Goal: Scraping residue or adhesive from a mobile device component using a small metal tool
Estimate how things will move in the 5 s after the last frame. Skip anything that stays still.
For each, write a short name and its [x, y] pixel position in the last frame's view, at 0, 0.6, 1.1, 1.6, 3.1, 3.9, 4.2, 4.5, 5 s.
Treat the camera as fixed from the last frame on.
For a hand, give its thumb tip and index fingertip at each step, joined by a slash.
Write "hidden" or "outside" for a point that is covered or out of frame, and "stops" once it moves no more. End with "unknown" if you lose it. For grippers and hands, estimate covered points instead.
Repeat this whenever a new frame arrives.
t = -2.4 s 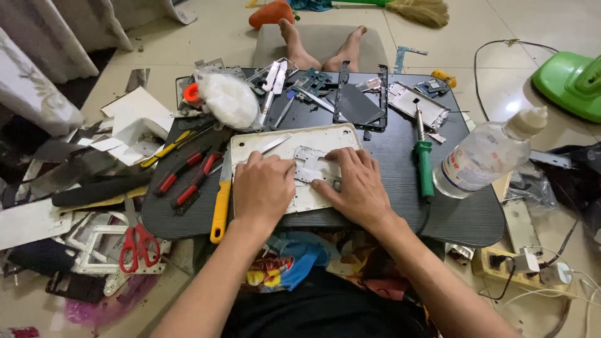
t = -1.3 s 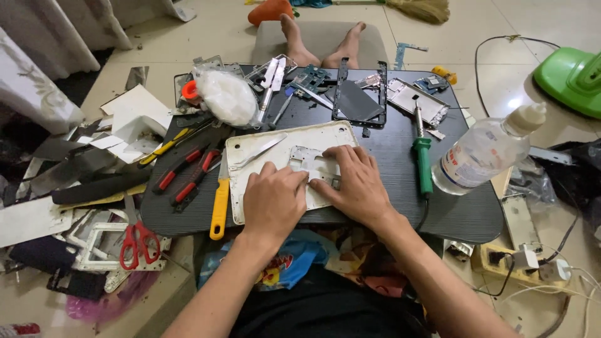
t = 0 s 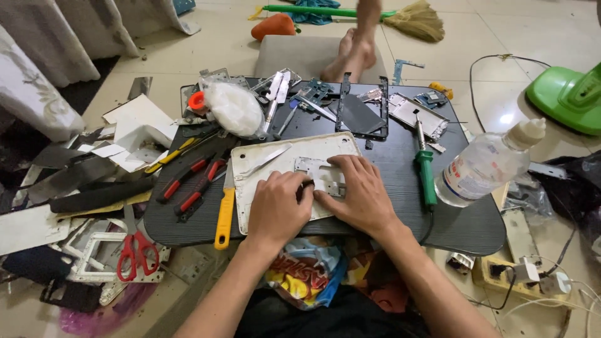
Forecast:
small dark scraper: [302, 189] [304, 192] [293, 186] hidden hidden hidden [282, 171] [269, 179] [273, 180]
left hand: [309, 188]/[311, 183] [311, 188]/[309, 185] [299, 182]/[300, 181] [305, 174]/[308, 172] [304, 173]/[308, 174] [309, 167]/[312, 168] [293, 166]/[296, 166] [282, 165]/[284, 163] [283, 169]/[285, 161]
right hand: [317, 194]/[329, 160] [318, 197]/[328, 161] [318, 200]/[326, 162] [315, 198]/[327, 163] [316, 200]/[328, 163] [315, 201]/[328, 161] [316, 201]/[330, 163] [333, 171]/[331, 170] [325, 185]/[321, 177]

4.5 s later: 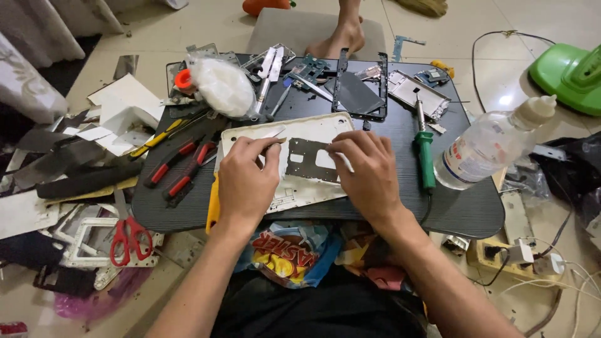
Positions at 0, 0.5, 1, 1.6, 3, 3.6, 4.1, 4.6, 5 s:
small dark scraper: [262, 159] [266, 160] [266, 167] [282, 174] hidden hidden hidden hidden hidden
left hand: [276, 144]/[278, 141] [277, 147]/[279, 140] [278, 149]/[280, 139] [293, 156]/[295, 144] [287, 154]/[294, 150] [284, 173]/[287, 169] [291, 171]/[293, 171] stops
right hand: [330, 150]/[328, 148] [322, 165]/[317, 156] [322, 165]/[321, 159] [318, 166]/[321, 161] [320, 170]/[322, 166] [313, 178]/[324, 146] [316, 178]/[320, 149] [314, 181]/[317, 153] [313, 182]/[319, 160]

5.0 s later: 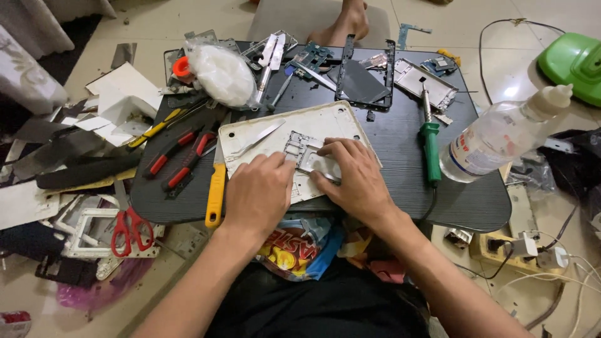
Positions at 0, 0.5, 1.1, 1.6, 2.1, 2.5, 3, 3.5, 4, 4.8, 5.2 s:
left hand: [288, 167]/[292, 169] [285, 170]/[292, 170] [282, 167]/[289, 168] [286, 155]/[292, 158] [287, 162]/[287, 166] [284, 147]/[285, 151] [288, 141]/[292, 142] [285, 134]/[289, 136] [294, 138]/[295, 138] [294, 141]/[296, 143] [286, 140]/[288, 144]
right hand: [314, 176]/[319, 154] [316, 177]/[321, 155] [314, 177]/[321, 156] [315, 176]/[323, 157] [315, 175]/[324, 159] [316, 173]/[323, 157] [314, 175]/[324, 158] [316, 175]/[323, 157] [316, 175]/[325, 156] [317, 176]/[324, 157] [331, 161]/[337, 154]

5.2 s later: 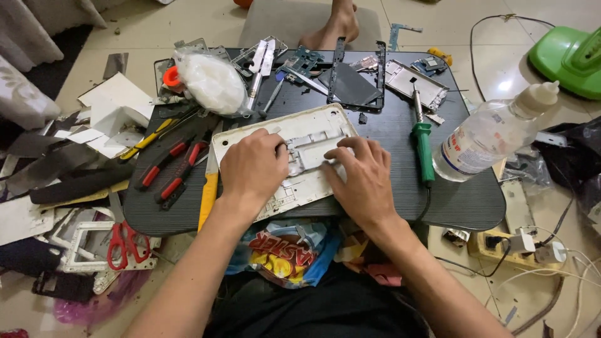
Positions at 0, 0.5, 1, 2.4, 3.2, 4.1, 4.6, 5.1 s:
small dark scraper: [279, 148] [285, 152] [281, 162] hidden hidden hidden hidden hidden
left hand: [277, 146]/[281, 150] [286, 149]/[287, 151] [288, 157]/[293, 155] [287, 155]/[295, 160] [277, 158]/[281, 160] [283, 159]/[290, 163] [283, 151]/[291, 149] [282, 164]/[290, 161]
right hand: [324, 165]/[329, 158] [312, 163]/[332, 137] [312, 177]/[319, 144] [314, 177]/[307, 162] [315, 177]/[308, 163] [296, 180]/[306, 160] stops

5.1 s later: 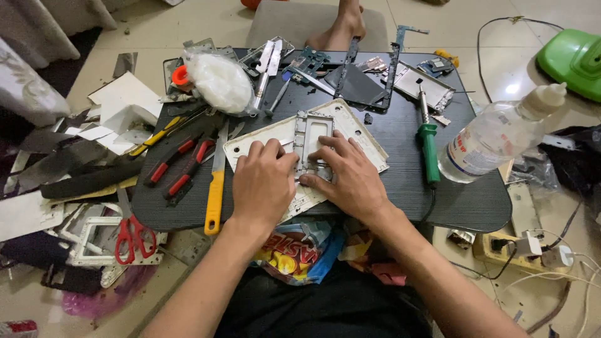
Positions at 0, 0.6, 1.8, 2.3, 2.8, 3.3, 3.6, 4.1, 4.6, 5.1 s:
silver metal phone midframe: [315, 147] [313, 147] [314, 148] [313, 148] [313, 148] [313, 150] [313, 146] [305, 138] [317, 159] [320, 159]
right hand: [300, 180]/[311, 158] [299, 180]/[311, 159] [301, 182]/[310, 161] [302, 182]/[311, 160] [302, 183]/[312, 161] [301, 184]/[311, 162] [315, 165]/[318, 144] [297, 170]/[311, 117] [326, 180]/[327, 137] [322, 173]/[330, 140]

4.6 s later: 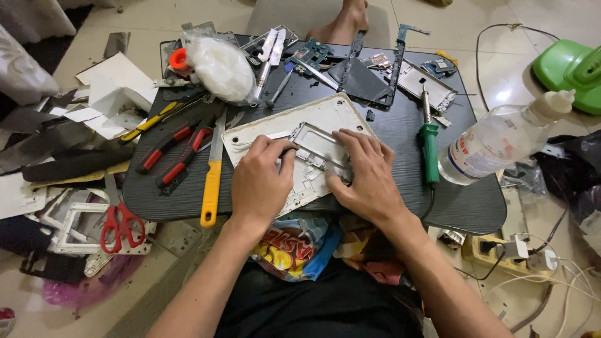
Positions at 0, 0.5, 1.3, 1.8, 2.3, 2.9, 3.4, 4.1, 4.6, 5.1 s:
silver metal phone midframe: [321, 153] [323, 153] [324, 152] [341, 131] [333, 144] [319, 153] [318, 150] [334, 148] [327, 151] [327, 149]
small dark scraper: [281, 161] hidden hidden [284, 165] [276, 162] [272, 160] [274, 161] [270, 161] [271, 163] [266, 147]
left hand: [290, 152]/[293, 150] [287, 151]/[291, 150] [301, 157]/[304, 160] [295, 156]/[296, 155] [289, 146]/[288, 139] [294, 150]/[279, 136] [292, 153]/[287, 144] [274, 160]/[279, 138] [272, 159]/[283, 143] [273, 148]/[257, 116]
right hand: [329, 175]/[332, 131] [324, 168]/[334, 135] [323, 167]/[334, 136] [341, 145]/[351, 147] [349, 131]/[351, 150] [346, 139]/[338, 163] [351, 142]/[337, 151] [360, 135]/[360, 127] [347, 127]/[353, 150] [324, 172]/[355, 144]

